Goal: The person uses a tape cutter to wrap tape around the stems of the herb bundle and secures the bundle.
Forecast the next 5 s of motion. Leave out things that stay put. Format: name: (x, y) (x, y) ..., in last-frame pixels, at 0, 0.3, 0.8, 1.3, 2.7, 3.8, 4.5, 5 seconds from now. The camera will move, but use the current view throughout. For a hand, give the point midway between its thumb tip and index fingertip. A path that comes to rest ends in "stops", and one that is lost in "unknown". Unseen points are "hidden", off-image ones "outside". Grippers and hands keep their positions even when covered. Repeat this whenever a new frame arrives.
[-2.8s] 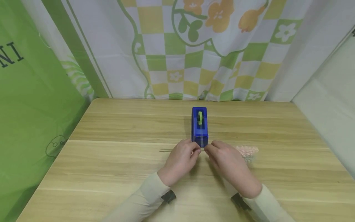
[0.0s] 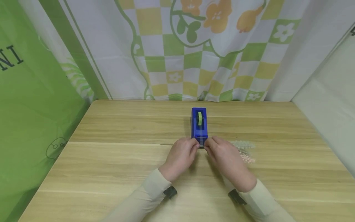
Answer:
pink and green herb bundle: (242, 150) (239, 146) (237, 145) (237, 145) (238, 142) (239, 143) (242, 148) (243, 149)
left hand: (201, 146) (201, 145) (202, 145) (202, 144) (201, 134) (198, 139) (202, 147) (202, 148)

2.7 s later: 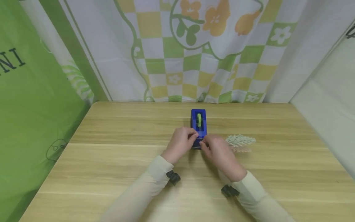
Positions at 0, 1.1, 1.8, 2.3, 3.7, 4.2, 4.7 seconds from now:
pink and green herb bundle: (237, 142) (238, 144) (241, 149) (242, 150) (244, 154) stops
left hand: (201, 135) (198, 140) (201, 148) (202, 149) (201, 150) stops
right hand: (205, 145) (204, 144) (204, 146) (207, 148) (205, 152) stops

